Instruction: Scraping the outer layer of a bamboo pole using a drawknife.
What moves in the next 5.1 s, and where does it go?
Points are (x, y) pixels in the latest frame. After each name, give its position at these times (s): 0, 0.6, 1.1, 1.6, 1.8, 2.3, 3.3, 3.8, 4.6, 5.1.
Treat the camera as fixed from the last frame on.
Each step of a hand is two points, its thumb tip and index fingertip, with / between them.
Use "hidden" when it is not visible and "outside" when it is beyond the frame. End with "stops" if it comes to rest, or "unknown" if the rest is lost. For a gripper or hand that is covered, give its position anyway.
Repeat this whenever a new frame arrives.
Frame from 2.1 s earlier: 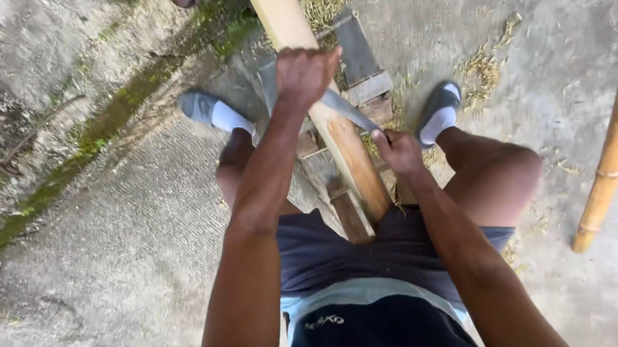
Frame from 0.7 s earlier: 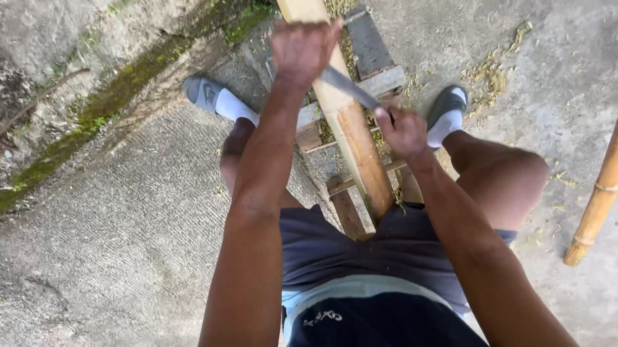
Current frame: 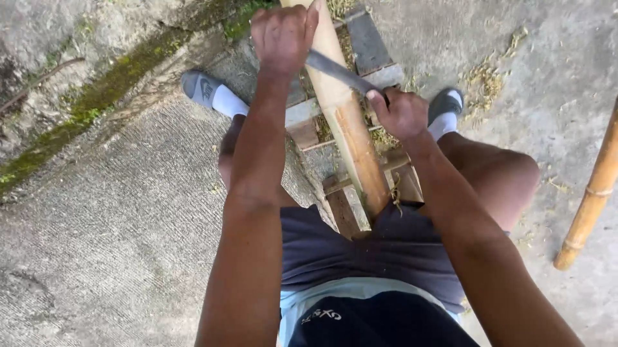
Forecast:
long metal knife with dark handle: (348, 78) (363, 127) (363, 160) (346, 107) (350, 121) (349, 101) (356, 126) (352, 107) (361, 142) (352, 100)
left hand: (319, 13)/(305, 35) (332, 72)/(318, 97) (330, 168)/(313, 157) (321, 107)/(295, 90) (325, 120)/(298, 108) (326, 106)/(300, 92) (330, 125)/(308, 117) (319, 112)/(295, 103) (332, 144)/(313, 138) (318, 103)/(293, 93)
right hand: (372, 95)/(387, 101) (387, 140)/(401, 146) (367, 164)/(381, 157) (346, 108)/(368, 114) (346, 120)/(365, 120) (353, 107)/(369, 119) (358, 126)/(377, 135) (343, 110)/(367, 115) (359, 145)/(380, 152) (344, 101)/(368, 106)

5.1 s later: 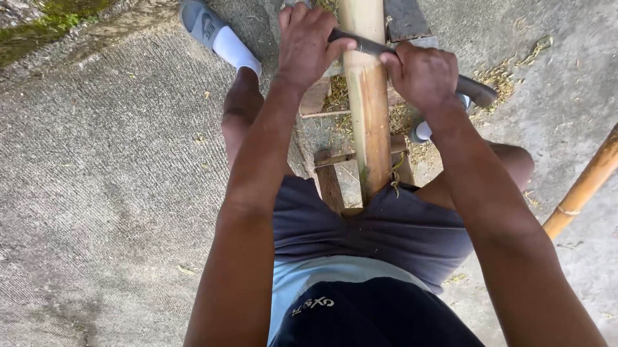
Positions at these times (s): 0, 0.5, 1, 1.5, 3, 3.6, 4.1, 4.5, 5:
long metal knife with dark handle: (392, 53) (398, 67) (408, 138) (399, 71) (385, 70) (393, 63) (405, 128) (391, 78) (402, 128)
left hand: (359, 45)/(330, 32) (362, 61)/(337, 50) (367, 137)/(349, 134) (357, 64)/(334, 54) (352, 62)/(333, 48) (356, 61)/(330, 49) (368, 125)/(351, 118) (354, 75)/(331, 63) (359, 131)/(340, 123)
right hand: (383, 52)/(404, 66) (391, 67)/(410, 79) (397, 139)/(415, 147) (383, 66)/(405, 75) (385, 71)/(397, 90) (382, 65)/(404, 76) (396, 133)/(415, 138) (380, 80)/(399, 89) (385, 129)/(408, 136)

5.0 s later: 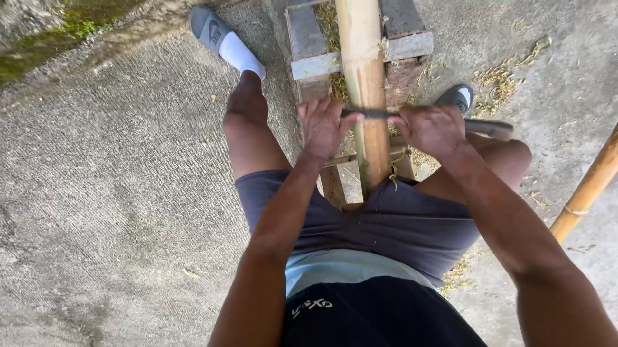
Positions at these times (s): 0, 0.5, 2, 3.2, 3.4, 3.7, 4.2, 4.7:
long metal knife with dark handle: (406, 117) (401, 89) (399, 62) (405, 135) (402, 69) (398, 75) (402, 96) (410, 144)
left hand: (363, 119)/(344, 113) (357, 88)/(340, 78) (353, 60)/(335, 51) (357, 135)/(341, 131) (352, 69)/(335, 62) (353, 74)/(335, 66) (358, 97)/(337, 85) (364, 147)/(347, 142)
right hand: (389, 117)/(412, 125) (385, 90)/(404, 98) (385, 62)/(404, 67) (386, 136)/(405, 141) (380, 70)/(399, 76) (380, 74)/(400, 77) (385, 100)/(410, 105) (392, 145)/(411, 145)

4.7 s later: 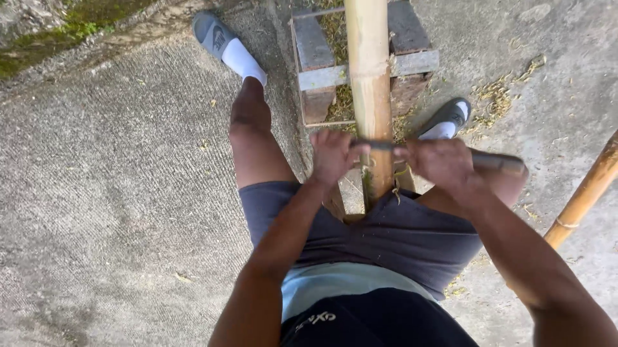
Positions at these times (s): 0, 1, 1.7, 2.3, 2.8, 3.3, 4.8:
long metal knife with dark handle: (415, 150) (413, 172) (401, 88) (407, 168) (400, 76) (400, 118) (403, 175)
left hand: (369, 151)/(351, 146) (367, 173)/(347, 166) (359, 86)/(337, 72) (364, 172)/(344, 167) (364, 70)/(338, 56) (360, 118)/(337, 106) (363, 178)/(343, 173)
right hand: (398, 151)/(416, 151) (394, 172)/(410, 170) (383, 87)/(403, 93) (391, 173)/(402, 167) (383, 76)/(401, 82) (384, 119)/(402, 120) (389, 176)/(401, 177)

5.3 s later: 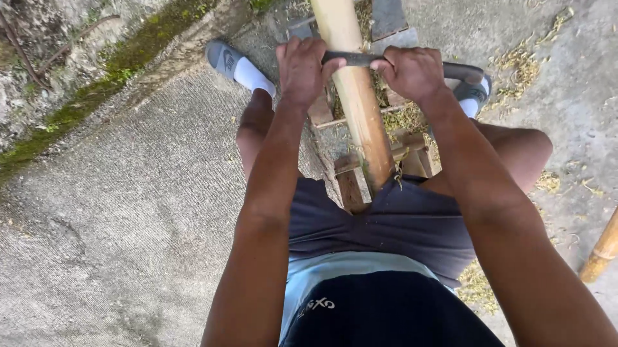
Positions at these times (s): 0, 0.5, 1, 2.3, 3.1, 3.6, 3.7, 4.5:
long metal knife with dark handle: (384, 62) (386, 73) (394, 98) (380, 71) (392, 104) (383, 65) (382, 70) (402, 136)
left hand: (348, 63)/(325, 57) (348, 75)/(325, 70) (357, 101)/(336, 100) (348, 73)/(326, 66) (357, 110)/(338, 108) (350, 64)/(329, 56) (351, 71)/(330, 63) (361, 145)/(343, 143)
right hand: (371, 63)/(392, 66) (371, 75)/(392, 76) (382, 100)/(405, 108) (372, 76)/(394, 82) (383, 106)/(405, 113) (373, 68)/(392, 73) (376, 73)/(397, 79) (391, 142)/(411, 142)

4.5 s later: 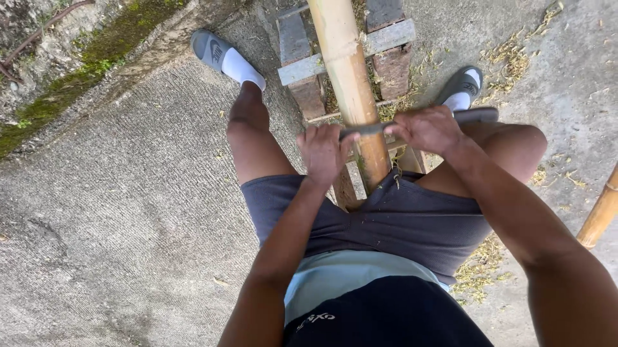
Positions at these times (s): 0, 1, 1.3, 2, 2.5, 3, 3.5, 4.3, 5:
long metal knife with dark handle: (398, 125) (383, 73) (391, 109) (378, 45) (378, 60) (387, 114) (383, 63) (382, 97) (382, 78)
left hand: (357, 135)/(338, 133) (351, 76)/(329, 72) (360, 113)/(339, 109) (347, 45)/(327, 37) (349, 64)/(327, 57) (358, 119)/(337, 115) (351, 64)/(330, 61) (354, 102)/(332, 98) (347, 84)/(327, 82)
right hand: (387, 132)/(407, 132) (374, 75)/(393, 73) (384, 112)/(403, 116) (373, 48)/(390, 53) (372, 62)/(391, 65) (382, 117)/(402, 121) (375, 67)/(391, 70) (375, 99)/(397, 102) (374, 82)/(392, 87)

